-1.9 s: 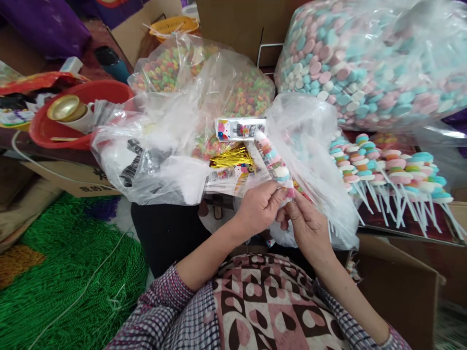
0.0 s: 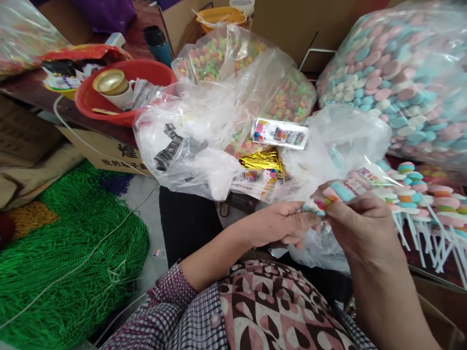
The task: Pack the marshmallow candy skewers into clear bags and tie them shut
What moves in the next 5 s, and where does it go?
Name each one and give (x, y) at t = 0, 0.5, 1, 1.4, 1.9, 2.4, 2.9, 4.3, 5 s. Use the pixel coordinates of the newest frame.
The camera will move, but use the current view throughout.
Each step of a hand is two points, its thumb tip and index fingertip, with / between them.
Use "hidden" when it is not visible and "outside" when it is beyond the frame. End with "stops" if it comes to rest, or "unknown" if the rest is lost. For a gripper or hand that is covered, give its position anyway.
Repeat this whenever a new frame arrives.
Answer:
pink, blue and white marshmallow skewer: (336, 193) (237, 146) (238, 147) (257, 151) (270, 157) (294, 174) (285, 162) (287, 196) (270, 207)
clear printed candy bag: (343, 190) (238, 142) (239, 143) (257, 147) (272, 153) (297, 171) (288, 158) (290, 198) (269, 212)
gold twist tie: hidden hidden (265, 159) (270, 170) (268, 178) (277, 192) (274, 181) hidden (272, 180)
left hand: (328, 214)/(318, 232) (242, 157)/(246, 171) (244, 156)/(249, 169) (260, 167)/(261, 178) (266, 169)/(267, 187) (276, 184)/(275, 204) (273, 176)/(268, 187) (255, 156)/(272, 169) (248, 161)/(288, 171)
right hand: (322, 201)/(328, 200) (271, 159)/(266, 161) (270, 157)/(266, 162) (276, 170)/(272, 174) (275, 181)/(271, 185) (280, 190)/(269, 180) (281, 181)/(278, 189) (292, 188)/(283, 190) (283, 185)/(278, 191)

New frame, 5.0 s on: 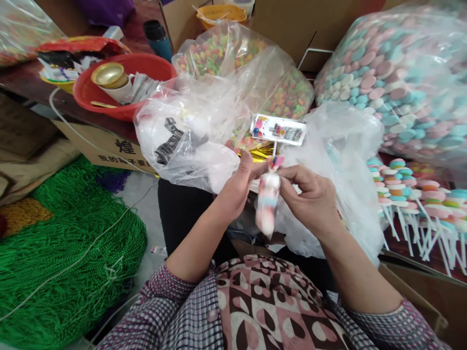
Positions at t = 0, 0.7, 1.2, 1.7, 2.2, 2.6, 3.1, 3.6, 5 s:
pink, blue and white marshmallow skewer: (269, 197) (291, 181) (330, 240) outside hidden hidden hidden hidden hidden
clear printed candy bag: (268, 202) (292, 181) (331, 245) outside hidden hidden hidden hidden hidden
gold twist tie: (271, 171) (302, 200) (325, 221) (415, 340) hidden hidden hidden hidden hidden
clear printed candy bag: hidden hidden (263, 171) (263, 171) (274, 163) (308, 181) (302, 191) (311, 197) (303, 177)
left hand: (248, 152)/(286, 163) (276, 176)/(298, 201) (341, 249)/(324, 232) (259, 166)/(257, 163) (271, 156)/(269, 159) (308, 193)/(305, 180) (299, 186)/(284, 198) (310, 187)/(295, 200) (298, 177)/(292, 180)
right hand: (281, 177)/(277, 183) (296, 188)/(295, 189) (327, 216)/(322, 220) (416, 337)/(408, 330) (402, 277)/(392, 265) (316, 184)/(317, 190) (316, 184)/(312, 199) (335, 188)/(325, 212) unknown

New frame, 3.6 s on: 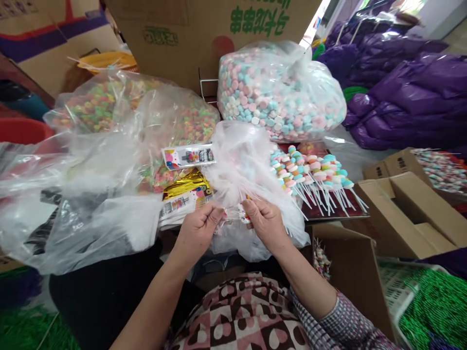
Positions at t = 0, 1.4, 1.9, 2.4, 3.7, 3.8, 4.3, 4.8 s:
clear printed candy bag: (233, 214) (225, 197) (229, 202) (216, 194) (216, 197) (215, 197) (261, 202) (250, 199)
pink and white marshmallow skewer: (345, 182) hidden (338, 164) (310, 151) (316, 144) (316, 144) (271, 165) (237, 169)
left hand: (224, 208)/(220, 223) (215, 202)/(217, 202) (218, 207)/(221, 209) (208, 196)/(208, 202) (209, 197)/(208, 204) (209, 200)/(207, 203) (251, 183)/(253, 187) (247, 183)/(243, 189)

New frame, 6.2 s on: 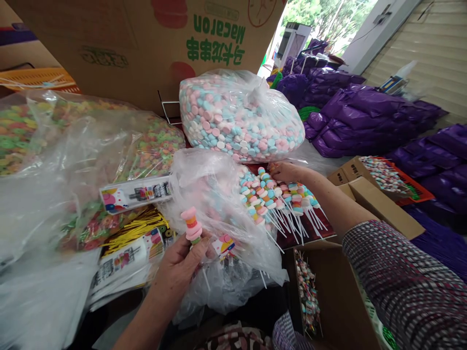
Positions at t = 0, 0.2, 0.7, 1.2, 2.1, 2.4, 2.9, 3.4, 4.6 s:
clear printed candy bag: (217, 248) (217, 247) (216, 245) (215, 245) (217, 244) (216, 241) (215, 246) (215, 288) hidden
pink and white marshmallow skewer: (193, 230) (193, 230) (193, 230) (193, 229) (194, 228) (194, 227) (194, 229) (200, 268) (187, 273)
pink marshmallow piece: hidden hidden hidden hidden hidden hidden (266, 169) (206, 229) (183, 260)
left hand: (209, 236)/(209, 238) (207, 235)/(207, 235) (208, 235)/(209, 239) (207, 235)/(209, 239) (208, 235)/(210, 240) (206, 233)/(210, 237) (206, 234)/(210, 237) (206, 281)/(211, 288) (195, 276)/(209, 265)

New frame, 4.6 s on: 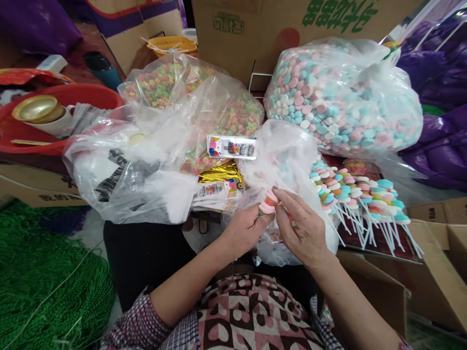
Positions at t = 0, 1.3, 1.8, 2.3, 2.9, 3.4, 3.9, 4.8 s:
clear printed candy bag: hidden (262, 202) (247, 212) (265, 233) (263, 236) (261, 234) (260, 220) (259, 231)
pink and white marshmallow skewer: (267, 207) (258, 173) (304, 206) (315, 226) (307, 236) (299, 238) (294, 228) (286, 233)
pink marshmallow piece: (271, 195) (251, 156) (280, 198) (287, 220) (280, 233) (273, 234) (269, 218) (262, 228)
left hand: (275, 211)/(277, 212) (249, 191)/(257, 192) (227, 197)/(244, 205) (258, 217)/(261, 225) (262, 219)/(262, 226) (271, 246)/(265, 233) (271, 223)/(258, 219) (263, 218)/(256, 217)
right hand: (279, 207)/(270, 188) (267, 204)/(265, 207) (335, 226)/(331, 228) (360, 243)/(349, 238) (352, 248)/(340, 242) (340, 245)/(329, 241) (333, 242)/(326, 244) (316, 243)/(313, 241)

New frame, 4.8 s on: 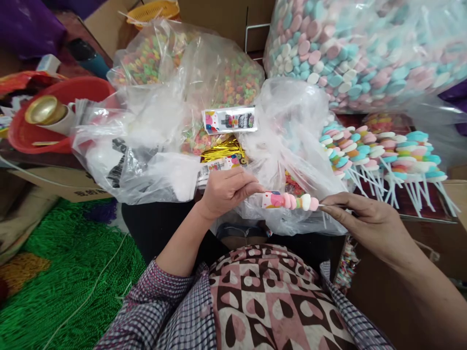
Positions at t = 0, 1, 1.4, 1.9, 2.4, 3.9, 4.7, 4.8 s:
clear printed candy bag: (259, 199) (205, 103) (202, 105) (199, 134) (219, 98) (209, 149) (220, 165) (223, 166)
pink and white marshmallow skewer: (290, 201) (257, 160) (247, 164) (245, 179) (237, 177) (247, 185) stops
pink marshmallow piece: (266, 199) (238, 137) (226, 144) (228, 156) hidden hidden (231, 175) (234, 175)
left hand: (262, 186)/(256, 187) (230, 119)/(250, 107) (233, 148)/(248, 135) (242, 149)/(253, 168) (227, 138)/(242, 157) (232, 150)/(247, 171) (227, 151)/(237, 160) (231, 153)/(241, 162)
right hand: (322, 206)/(320, 206) (280, 186)/(271, 191) (266, 190)/(257, 193) (260, 195)/(255, 196) (251, 197)/(244, 198) (263, 200)/(260, 213) stops

